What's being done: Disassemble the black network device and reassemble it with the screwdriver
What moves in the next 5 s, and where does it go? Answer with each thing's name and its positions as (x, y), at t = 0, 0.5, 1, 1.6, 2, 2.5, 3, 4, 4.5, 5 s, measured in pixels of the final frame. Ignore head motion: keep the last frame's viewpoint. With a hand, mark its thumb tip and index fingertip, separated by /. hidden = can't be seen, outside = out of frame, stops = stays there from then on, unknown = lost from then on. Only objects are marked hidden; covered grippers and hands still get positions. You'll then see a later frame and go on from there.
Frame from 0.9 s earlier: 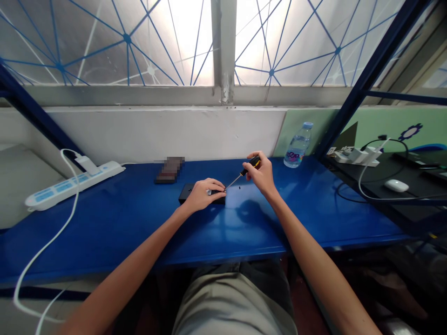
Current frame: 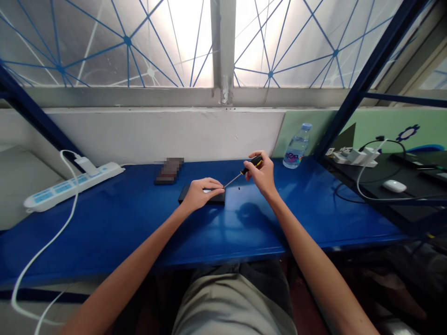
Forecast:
black network device: (203, 195) (202, 196) (203, 196) (203, 194) (204, 188) stops
left hand: (225, 190)/(225, 190) (224, 189)/(224, 191) (223, 189)/(223, 191) (226, 208)/(226, 183) (223, 193)/(219, 175) stops

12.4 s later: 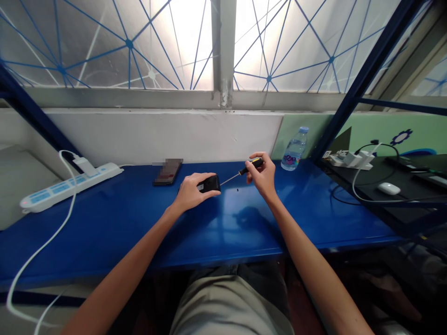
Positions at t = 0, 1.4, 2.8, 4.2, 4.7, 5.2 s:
black network device: (203, 187) (201, 187) (200, 195) (198, 199) stops
black and yellow screwdriver: (246, 169) (245, 169) (255, 171) (246, 173) stops
small black screw: (237, 190) (237, 190) (238, 190) (225, 190) stops
left hand: (220, 192)/(216, 176) (219, 192)/(215, 175) (223, 206)/(222, 185) (225, 194)/(223, 195) stops
right hand: (246, 162)/(251, 159) (241, 164)/(248, 159) (254, 166)/(257, 160) (245, 167)/(248, 162) stops

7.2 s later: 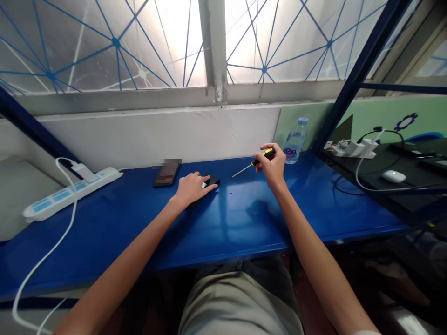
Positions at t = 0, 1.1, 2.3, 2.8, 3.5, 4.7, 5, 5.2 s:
black and yellow screwdriver: (256, 162) (258, 160) (254, 163) (251, 161) (245, 162) stops
small black screw: (232, 177) (234, 176) (232, 177) (226, 173) (218, 172) hidden hidden hidden
left hand: (215, 185)/(209, 178) (191, 193)/(218, 180) (220, 204)/(219, 183) (220, 190)/(216, 172) stops
right hand: (257, 155)/(261, 149) (258, 155)/(262, 149) (254, 157)/(257, 152) (248, 153)/(255, 152) (242, 155)/(250, 154) (244, 158)/(248, 154) (243, 156)/(248, 154) (242, 160)/(248, 154)

